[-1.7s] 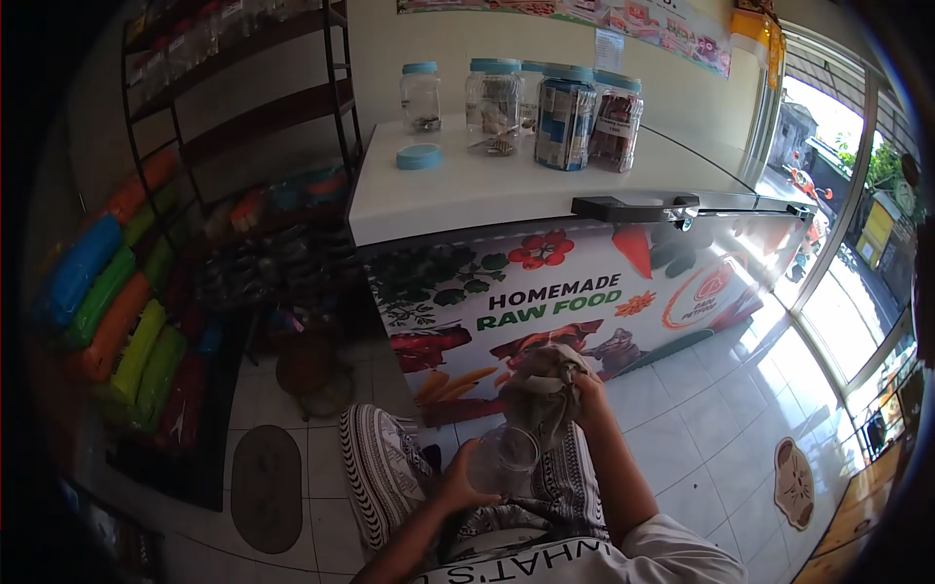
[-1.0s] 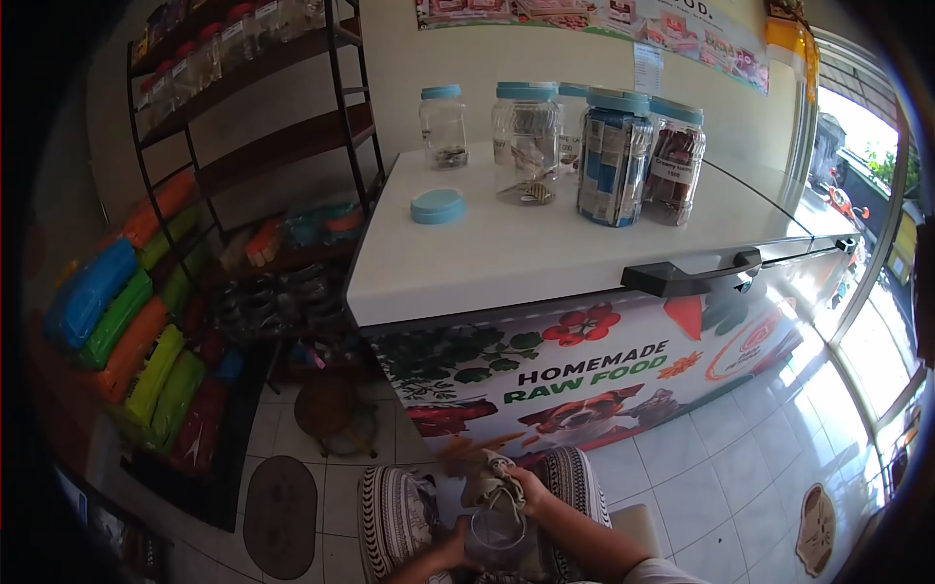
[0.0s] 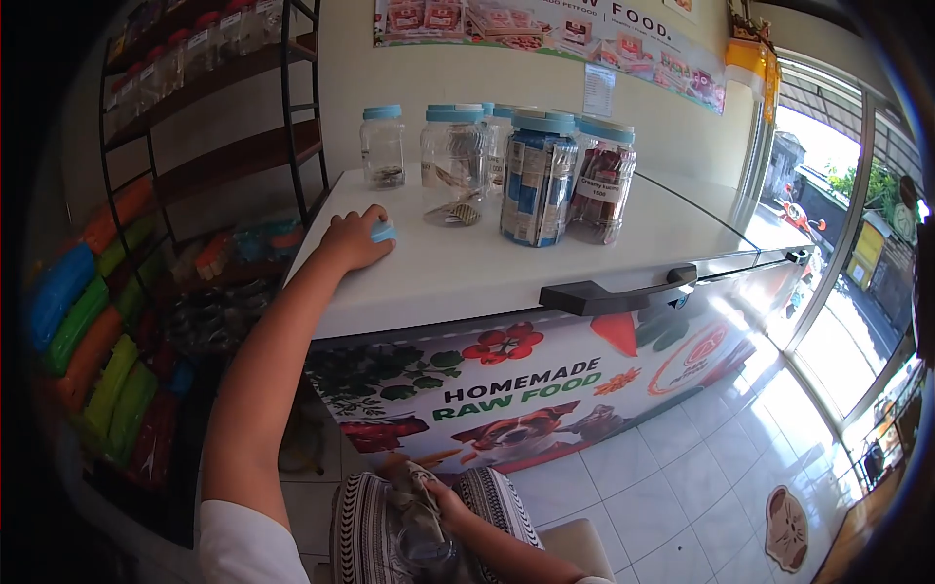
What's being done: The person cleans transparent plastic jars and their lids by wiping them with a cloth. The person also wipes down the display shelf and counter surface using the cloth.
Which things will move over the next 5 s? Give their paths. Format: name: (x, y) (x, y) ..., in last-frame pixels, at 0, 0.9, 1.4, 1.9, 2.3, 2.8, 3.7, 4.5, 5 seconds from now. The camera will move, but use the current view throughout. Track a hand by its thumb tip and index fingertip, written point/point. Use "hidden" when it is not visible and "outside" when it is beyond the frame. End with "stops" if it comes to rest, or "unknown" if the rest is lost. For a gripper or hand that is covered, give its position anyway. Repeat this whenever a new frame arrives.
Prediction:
beige cleaning cloth: (413, 489) (369, 446) (392, 446) (398, 446) (431, 430) (408, 454) (394, 449) (434, 428) (410, 454)
light blue jar lid: (378, 231) hidden hidden hidden (396, 458) (398, 462) (379, 444) (394, 453) (362, 449)
left hand: (392, 250)/(381, 221) (359, 455)/(376, 445) (376, 451)/(394, 444) (374, 453)/(394, 447) (375, 451)/(390, 446) (383, 454)/(399, 458) (366, 451)/(390, 448) (382, 450)/(390, 454) (336, 448)/(353, 440)
right hand: (422, 480)/(406, 478) (373, 452)/(372, 438) (390, 446)/(387, 434) (385, 463)/(402, 430) (436, 424)/(435, 417) (398, 448)/(409, 443) (376, 467)/(395, 437) (421, 434)/(432, 417) (412, 453)/(409, 437)

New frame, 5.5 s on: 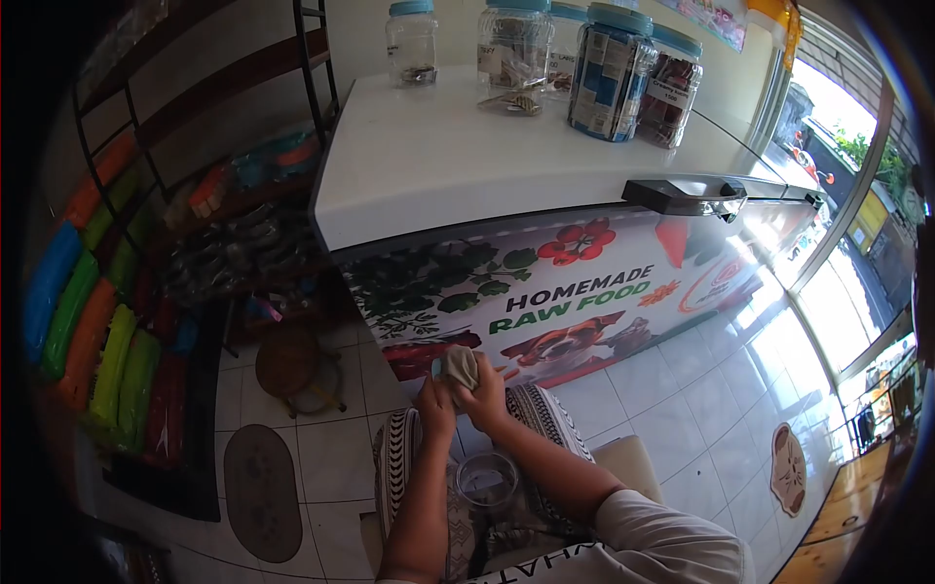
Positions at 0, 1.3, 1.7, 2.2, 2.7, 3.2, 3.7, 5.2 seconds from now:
beige cleaning cloth: (462, 368) (453, 376) (457, 380) (540, 110) (520, 137) stops
clear plastic jar: (486, 483) (486, 483) (486, 483) (486, 483) (486, 483) (467, 513) (458, 490) (470, 487)
light blue jar lid: (440, 372) (437, 383) (432, 397) (427, 414) (457, 466) (502, 499) (496, 476) (528, 486)
left hand: (435, 378)/(445, 375) (451, 397)/(434, 357) (435, 382)/(442, 362) (400, 413)/(423, 389) (479, 500)/(407, 425) (520, 499)/(447, 471) (506, 517)/(475, 461) (505, 520)/(494, 470)
right hand: (460, 371)/(468, 354) (458, 379)/(444, 363) (452, 383)/(452, 364) (546, 129)/(585, 91) (472, 371)/(456, 318) (512, 527)/(468, 498) (496, 515)/(479, 481) (538, 503)/(538, 445)

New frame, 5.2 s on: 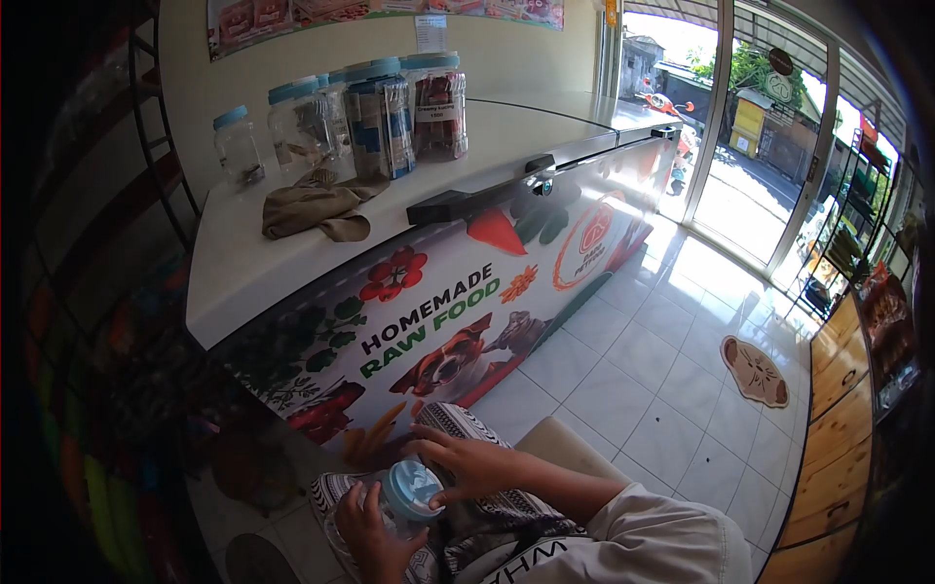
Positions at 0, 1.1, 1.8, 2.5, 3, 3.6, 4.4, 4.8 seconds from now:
beige cleaning cloth: (318, 210) (318, 210) (304, 203) (272, 243) (291, 243) (128, 171) (52, 312) (88, 264)
clear plastic jar: (397, 511) (375, 547) (236, 485) hidden (71, 400) (73, 330) (64, 405) (67, 389)
light blue jar lid: (415, 489) (408, 532) (204, 461) hidden hidden (47, 293) hidden hidden
left hand: (422, 527)/(378, 483) (418, 563)/(367, 523) (218, 499)/(180, 450) unknown
right hand: (429, 501)/(411, 453) (440, 550)/(380, 516) (282, 229)/(263, 189) (208, 269)/(214, 244) (226, 255)/(235, 233) (102, 161)/(114, 145) (43, 301)/(49, 296) (83, 239)/(88, 235)

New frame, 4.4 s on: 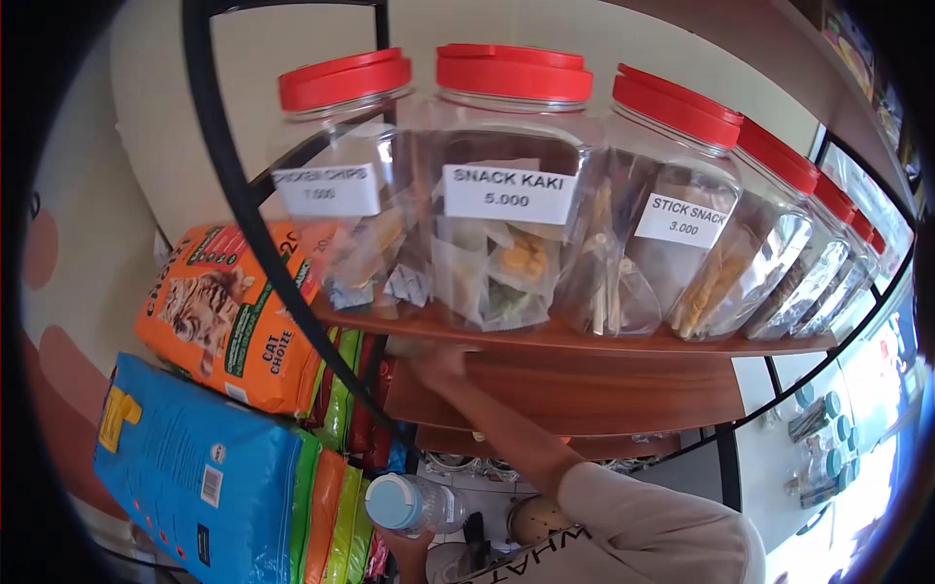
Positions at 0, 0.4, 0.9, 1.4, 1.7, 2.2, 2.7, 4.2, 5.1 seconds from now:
beige cleaning cloth: (416, 347) (590, 375) (732, 384) (531, 341) (415, 390) (603, 446) (618, 467) (380, 379) (514, 404)
clear plastic jar: (432, 508) (455, 495) (530, 505) (466, 530) (439, 527) (450, 405) hidden hidden (449, 324)
light blue jar lid: (393, 502) (417, 481) (506, 498) (429, 527) (396, 527) (430, 375) hidden hidden hidden
left hand: (432, 530)/(376, 505) (449, 511)/(395, 480) (534, 533)/(480, 491) (470, 556)/(408, 527) (441, 552)/(378, 529) (473, 414)/(397, 380) (453, 303)/(442, 306) (407, 426)/(361, 398) (479, 455)/(466, 428)
right hand: (417, 346)/(429, 334) (600, 343)/(600, 331) (724, 399)/(733, 395) (495, 346)/(515, 333) (417, 414)/(417, 395) (628, 436)/(627, 438) (635, 469)/(638, 475) (375, 418)/(382, 393) (536, 431)/(546, 412)

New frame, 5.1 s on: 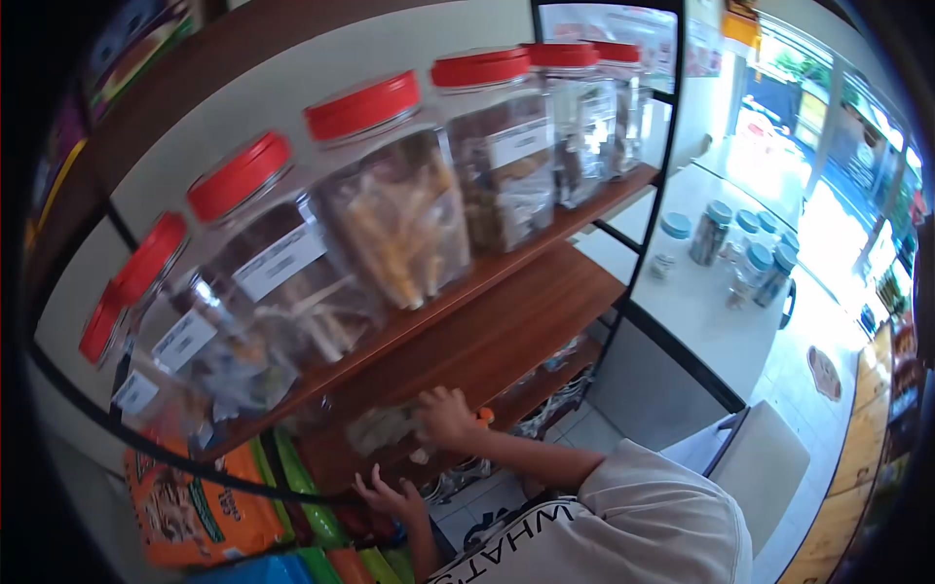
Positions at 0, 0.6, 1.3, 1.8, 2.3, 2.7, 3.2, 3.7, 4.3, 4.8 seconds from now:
beige cleaning cloth: (386, 429) (672, 273) (621, 298) (747, 348) (750, 345) (749, 342) (750, 339) (752, 347) (761, 342) (768, 349)
clear plastic jar with white label: (668, 254) (668, 254) (668, 254) (668, 254) (667, 250) (687, 267) (732, 341) (737, 348) (736, 362) (744, 481)
light blue jar lid with white handle: (675, 225) (675, 225) (675, 225) (675, 225) (679, 225) (701, 242) (754, 318) (755, 325) (756, 341) (771, 481)
left hand: (401, 482)/(373, 469) (425, 465)/(403, 447) (513, 454)/(486, 434) (675, 368)/(662, 338) (690, 262)/(653, 238) (703, 276)/(678, 253) (747, 354)/(728, 320) (758, 355)/(733, 328) (762, 367)/(735, 354) (763, 465)/(738, 482)
right hand: (425, 435)/(423, 416) (687, 253)/(684, 245) (630, 310)/(635, 295) (749, 349)/(756, 338) (753, 348)/(760, 339) (754, 344)/(760, 336) (754, 342)/(760, 334) (760, 351)/(759, 338) (768, 346)/(769, 335) (773, 358)/(777, 350)

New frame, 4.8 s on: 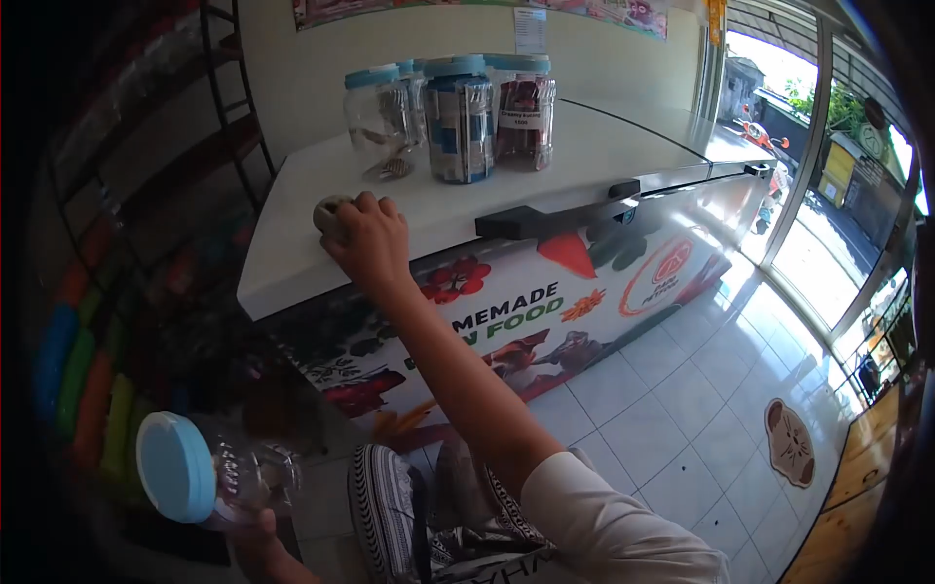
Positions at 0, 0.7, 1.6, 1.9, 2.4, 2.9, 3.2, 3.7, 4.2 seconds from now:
beige cleaning cloth: (335, 218) (408, 192) stops
clear plastic jar with white label: (241, 477) (363, 518) (409, 513) (392, 487) (378, 486) (424, 509) (375, 471) (365, 466) (343, 461)
light blue jar lid with white handle: (175, 466) (359, 498) (456, 479) (437, 471) (408, 458) (401, 422) (292, 237) (306, 191) (317, 186)
left hand: (314, 509)/(244, 476) (395, 539)/(325, 512) (394, 557)/(348, 504) (361, 517)/(347, 472) (337, 520)/(327, 477) (352, 499)/(405, 485) (327, 483)/(373, 463) (323, 481)/(361, 462) (319, 488)/(350, 466)
right hand: (335, 237)/(342, 216) (344, 373)/(326, 319) (452, 498)/(456, 447) (434, 502)/(434, 443) (411, 480)/(414, 421) (410, 468)/(380, 405) (290, 275)/(291, 202) (293, 214)/(301, 183) (352, 430)/(339, 424)

